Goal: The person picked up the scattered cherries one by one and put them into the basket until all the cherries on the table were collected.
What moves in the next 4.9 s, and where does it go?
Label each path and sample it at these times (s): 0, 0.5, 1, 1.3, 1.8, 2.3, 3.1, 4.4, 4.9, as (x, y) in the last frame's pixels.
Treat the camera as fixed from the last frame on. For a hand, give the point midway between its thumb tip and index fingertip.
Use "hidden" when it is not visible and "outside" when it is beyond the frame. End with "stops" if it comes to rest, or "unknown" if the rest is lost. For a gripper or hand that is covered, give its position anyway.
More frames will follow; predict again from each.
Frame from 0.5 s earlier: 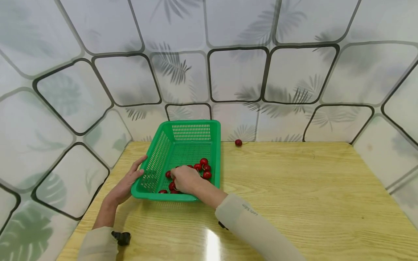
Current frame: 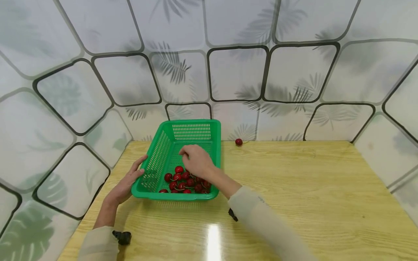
red cherry: (238, 142) (238, 142) (238, 142) (238, 142) (238, 142) (243, 148) (251, 149) (185, 155) (165, 178)
right hand: (183, 154) (245, 143) (247, 150) (246, 151) (246, 152) (249, 152) (258, 155) (196, 161) (179, 181)

